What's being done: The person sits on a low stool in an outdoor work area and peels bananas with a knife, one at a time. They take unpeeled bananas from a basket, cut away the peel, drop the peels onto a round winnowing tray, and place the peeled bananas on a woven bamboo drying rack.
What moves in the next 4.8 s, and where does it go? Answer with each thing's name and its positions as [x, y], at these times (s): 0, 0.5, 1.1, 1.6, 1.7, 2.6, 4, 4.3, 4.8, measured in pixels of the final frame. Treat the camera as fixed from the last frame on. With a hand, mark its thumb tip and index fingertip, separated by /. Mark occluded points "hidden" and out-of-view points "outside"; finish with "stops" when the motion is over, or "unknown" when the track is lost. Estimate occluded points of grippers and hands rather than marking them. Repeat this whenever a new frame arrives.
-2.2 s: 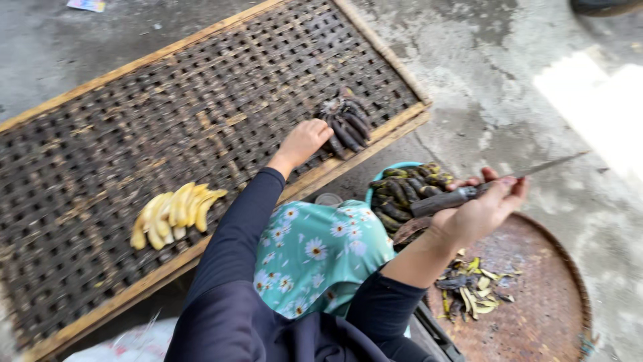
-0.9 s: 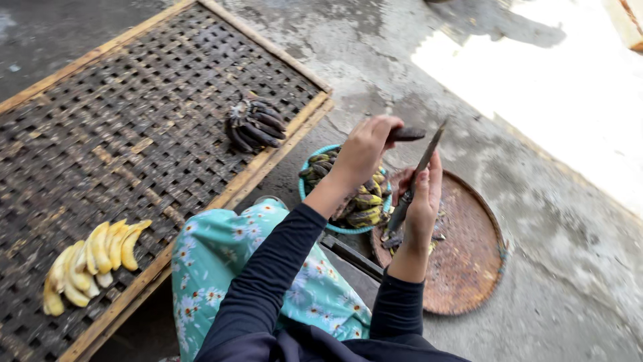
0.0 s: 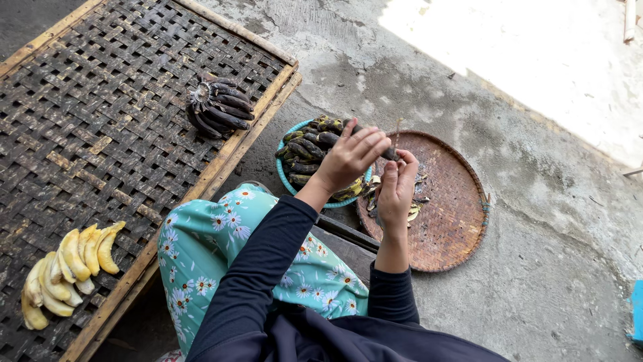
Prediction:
knife with dark handle: [396, 156] [408, 179] [382, 157] [383, 142] [381, 142] hidden [399, 151] [391, 154] [384, 148]
small dark-skinned banana: [374, 144] [365, 129] [348, 121] [358, 127] [359, 130] [372, 156] [373, 142] [367, 138] [351, 139]
left hand: [377, 154]/[387, 138] [368, 133]/[373, 114] [357, 126]/[349, 107] [360, 133]/[357, 111] [361, 135]/[362, 117] [373, 156]/[379, 151] [365, 137]/[371, 133] [366, 140]/[356, 127] [368, 144]/[358, 133]
right hand: [393, 162]/[395, 152] [421, 168]/[405, 169] [376, 163]/[384, 142] [369, 147]/[368, 145] [372, 147]/[373, 146] [410, 146]/[407, 144] [386, 142]/[383, 136] [373, 145]/[380, 141] [368, 151]/[368, 150]

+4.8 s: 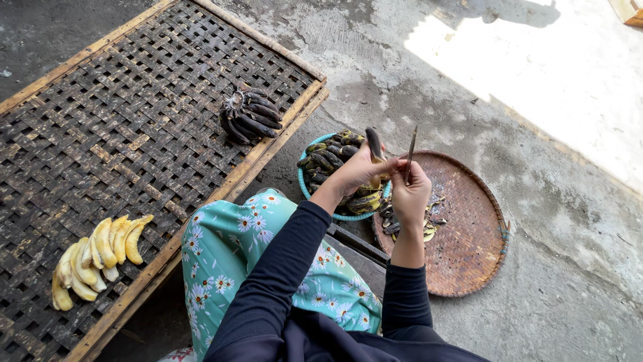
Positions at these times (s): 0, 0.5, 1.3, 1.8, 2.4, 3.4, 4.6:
knife with dark handle: [409, 164] [477, 176] [413, 154] [445, 181] [351, 185] [348, 175] hidden
small dark-skinned banana: [376, 153] [376, 177] [383, 169] [364, 163] [340, 161] [337, 147] [341, 148]
left hand: [392, 159]/[383, 148] [387, 153]/[387, 147] [390, 160]/[393, 151] [363, 134]/[374, 134] [326, 133]/[340, 131] [325, 121]/[340, 114] [326, 122]/[338, 117]
right hand: [393, 166]/[393, 164] [459, 171]/[458, 170] [398, 152]/[398, 146] [434, 176]/[462, 167] [360, 195]/[356, 171] [357, 192]/[352, 169] [335, 158]/[340, 133]

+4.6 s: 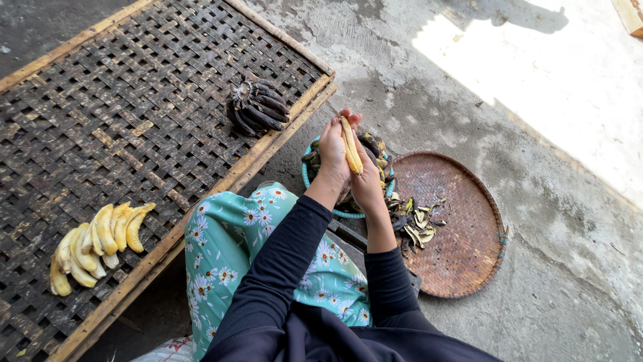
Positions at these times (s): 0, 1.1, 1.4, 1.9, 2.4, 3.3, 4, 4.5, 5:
knife with dark handle: hidden [363, 87] [360, 107] [371, 105] [355, 105] [435, 169] [424, 189] [434, 205] [436, 206]
small dark-skinned banana: [351, 145] [70, 246] stops
small dark-skinned banana: hidden hidden hidden [253, 123] [223, 91] [409, 147] [403, 176] [418, 184] [377, 147]
left hand: [336, 118]/[348, 113] [97, 187]/[61, 187] [241, 134]/[249, 124] [246, 117]/[254, 109] [202, 71]/[218, 78] [413, 159]/[423, 148] [407, 188]/[416, 178] [417, 194]/[427, 179] [376, 139]/[385, 141]
right hand: [344, 155]/[350, 129] [354, 93]/[379, 77] [367, 92]/[385, 77] [379, 91]/[393, 80] [359, 92]/[370, 79] [435, 179]/[440, 152] [424, 197]/[427, 187] [450, 189]/[424, 194] [438, 197]/[443, 204]

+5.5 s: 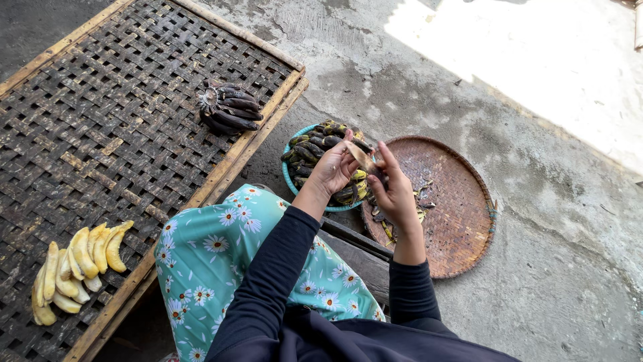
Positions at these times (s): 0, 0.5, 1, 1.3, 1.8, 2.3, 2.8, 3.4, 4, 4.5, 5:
knife with dark handle: [371, 167] [361, 163] [400, 169] [418, 171] [371, 165] [386, 158] [419, 154] [390, 143] [419, 169] [433, 169] [379, 159]
small dark-skinned banana: [362, 147] [361, 149] [363, 171] [370, 155] [370, 141] [365, 145] [351, 140] [363, 145] [338, 143] stops
left hand: [347, 131]/[358, 138] [351, 134]/[360, 145] [362, 153]/[378, 142] [360, 150]/[375, 137] [360, 144]/[371, 130] [355, 145]/[366, 133] [362, 146]/[359, 139] [365, 141]/[365, 137] [329, 132]/[327, 130] [343, 136]/[346, 134] [353, 142]/[332, 133]
right hand: [371, 175]/[384, 144] [360, 172]/[369, 147] [388, 158]/[381, 151] [419, 159]/[430, 150] [376, 178]/[379, 144] [388, 155]/[390, 129] [414, 156]/[434, 147] [376, 141]/[374, 140] [412, 152]/[414, 150] [418, 168]/[447, 156] [363, 165]/[371, 150]

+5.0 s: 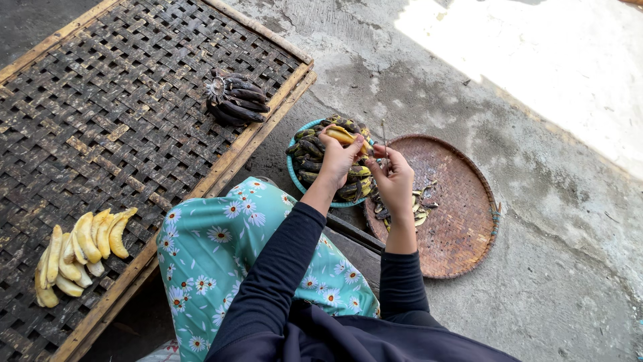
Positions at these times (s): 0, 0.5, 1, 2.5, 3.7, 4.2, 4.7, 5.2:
knife with dark handle: [386, 156] hidden hidden [408, 176] [317, 171] [316, 164] [321, 155] [281, 139]
small dark-skinned banana: [348, 139] [365, 161] [350, 132] [375, 150] [313, 141] [309, 141] [314, 143] [246, 143]
left hand: [360, 137]/[339, 128] [376, 166]/[376, 145] [362, 136]/[360, 122] [371, 155]/[374, 133] [292, 115]/[308, 112] [289, 113]/[301, 117] [297, 112]/[309, 117] [222, 116]/[236, 91]
right hand: [370, 161]/[378, 147] [408, 143]/[405, 143] [464, 177]/[470, 170] [398, 166]/[399, 162] [325, 179]/[324, 150] [322, 173]/[318, 147] [324, 157]/[321, 132] [279, 145]/[263, 112]

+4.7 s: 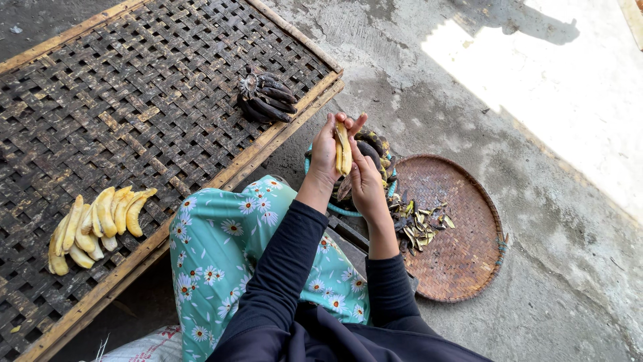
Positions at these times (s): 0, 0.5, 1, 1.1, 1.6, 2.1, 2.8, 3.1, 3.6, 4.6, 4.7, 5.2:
knife with dark handle: [349, 161] [316, 140] [225, 100] [306, 145] [373, 134] [379, 134] [351, 101] [332, 95] [308, 96] [392, 146] [407, 166] [428, 210]
small dark-skinned banana: [343, 148] [286, 137] [88, 189] [71, 198] [79, 215] stops
small dark-skinned banana: hidden hidden hidden hidden [274, 112] [277, 102] [294, 52] [301, 74] [287, 83] [321, 107] [325, 111] [371, 133]
left hand: [328, 116]/[339, 123] [261, 110]/[280, 87] [102, 172]/[92, 171] [88, 188]/[68, 185] [262, 116]/[265, 106] [281, 106]/[275, 97] [301, 61]/[292, 42] [313, 85]/[304, 65] [291, 92]/[298, 77] [315, 97]/[321, 91] [321, 103]/[327, 101] [364, 128]/[377, 124]
right hand: [351, 163]/[352, 138] [313, 145]/[304, 110] [237, 117]/[233, 68] [299, 105]/[313, 72] [387, 127]/[372, 111] [396, 127]/[385, 114] [355, 100]/[365, 79] [331, 103]/[344, 74] [311, 112]/[316, 90] [408, 136]/[382, 134] [419, 155]/[400, 153] [426, 191]/[441, 178]

